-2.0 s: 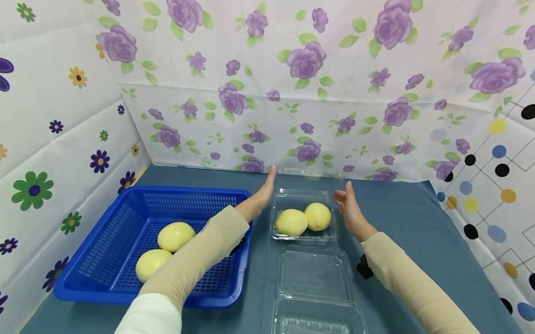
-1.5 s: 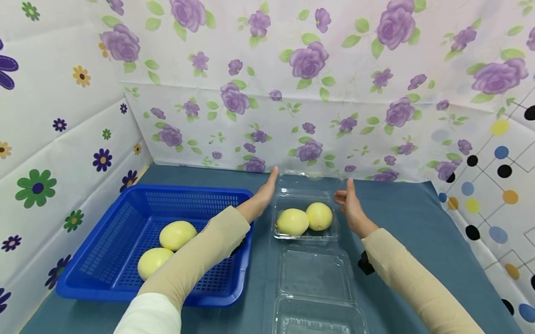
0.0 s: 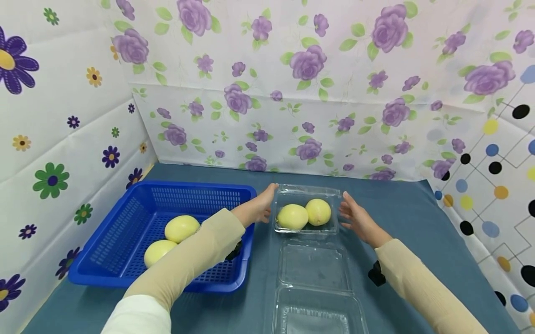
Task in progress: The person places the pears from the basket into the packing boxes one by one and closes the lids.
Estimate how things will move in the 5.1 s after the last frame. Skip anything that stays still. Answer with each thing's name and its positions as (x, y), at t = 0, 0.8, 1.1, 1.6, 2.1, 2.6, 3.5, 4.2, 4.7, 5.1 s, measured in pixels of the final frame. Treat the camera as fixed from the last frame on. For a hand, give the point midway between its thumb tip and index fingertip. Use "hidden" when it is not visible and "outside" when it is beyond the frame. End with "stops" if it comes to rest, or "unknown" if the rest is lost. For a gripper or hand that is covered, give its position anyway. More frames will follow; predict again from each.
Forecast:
clear plastic clamshell box with two pears: (306, 211) (307, 212) (306, 212) (306, 213) (306, 212) (307, 212) (308, 211) (306, 205) (305, 200) (304, 197)
left hand: (271, 190) (273, 204) (275, 211) (275, 219) (278, 224) (276, 222) (279, 224) (272, 211) (274, 201) (273, 196)
right hand: (337, 197) (336, 210) (335, 212) (331, 220) (328, 226) (326, 229) (330, 229) (326, 223) (325, 214) (324, 210)

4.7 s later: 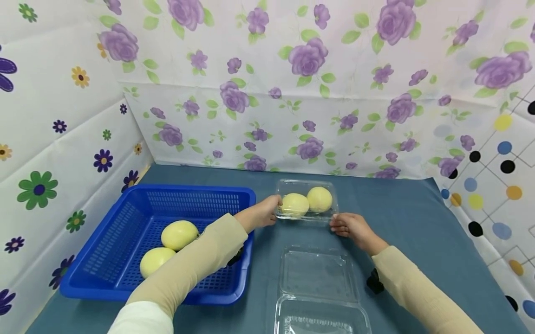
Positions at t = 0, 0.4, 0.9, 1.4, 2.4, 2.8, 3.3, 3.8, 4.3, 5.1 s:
left hand: (274, 203) (273, 198) (274, 198) (275, 194) (250, 189) (240, 195) (224, 202) (213, 212) (203, 218) (189, 224)
right hand: (327, 215) (326, 212) (327, 211) (332, 209) (332, 219) (329, 228) (331, 247) (329, 268) (335, 288) (355, 319)

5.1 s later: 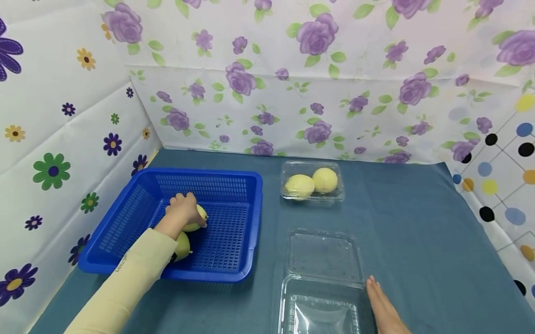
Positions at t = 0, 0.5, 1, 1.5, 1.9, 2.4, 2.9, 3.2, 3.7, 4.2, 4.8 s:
yellow pear: (192, 217) (193, 216) (193, 217) (196, 213) (197, 205) (192, 202) (190, 199) (192, 196) (198, 194) (206, 198) (220, 201)
clear plastic clamshell box: (325, 281) (325, 281) (325, 281) (325, 281) (324, 281) (320, 276) (319, 274) (319, 272) (318, 270) (316, 268) (314, 266)
left hand: (197, 208) (194, 215) (192, 215) (197, 209) (198, 200) (193, 199) (192, 197) (193, 193) (200, 192) (206, 194) (220, 197)
right hand: (360, 301) (359, 304) (359, 304) (358, 302) (356, 302) (355, 299) (356, 298) (355, 296) (353, 296) (345, 293) (341, 293)

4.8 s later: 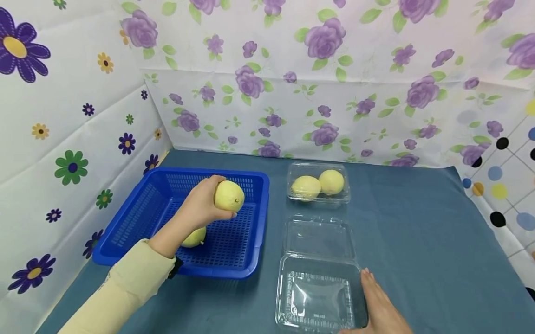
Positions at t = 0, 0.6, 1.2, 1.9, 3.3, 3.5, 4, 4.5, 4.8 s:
yellow pear: (229, 197) (247, 208) (270, 224) (285, 240) (302, 284) (303, 284) (303, 287) (303, 289) (304, 293)
left hand: (228, 196) (248, 207) (271, 223) (286, 240) (300, 281) (300, 281) (302, 284) stops

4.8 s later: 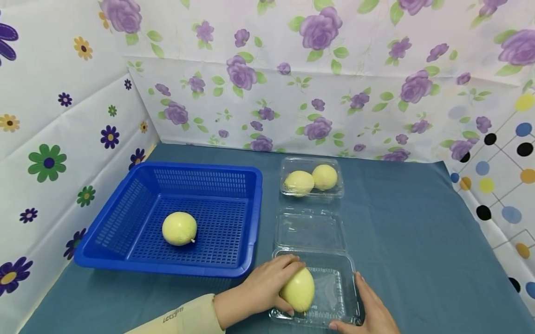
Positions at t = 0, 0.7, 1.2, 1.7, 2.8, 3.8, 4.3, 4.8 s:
left hand: (296, 284) (300, 277) (276, 245) (241, 219) (185, 205) (182, 215) (184, 223) (182, 222)

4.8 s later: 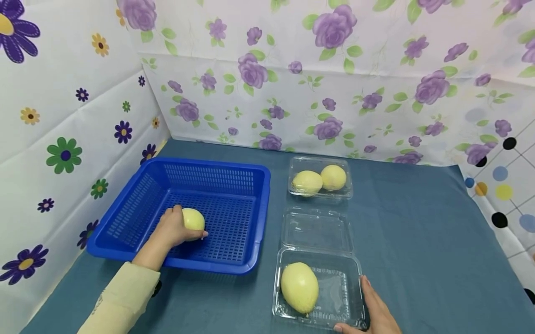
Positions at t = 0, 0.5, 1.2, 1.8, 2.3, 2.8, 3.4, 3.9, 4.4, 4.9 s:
yellow pear: (191, 222) (190, 222) (190, 214) (190, 206) (199, 204) (211, 207) (230, 214) (252, 228) (275, 243) (293, 251)
left hand: (191, 218) (190, 220) (190, 211) (190, 202) (199, 200) (210, 201) (230, 210) (252, 224) (274, 239) (292, 248)

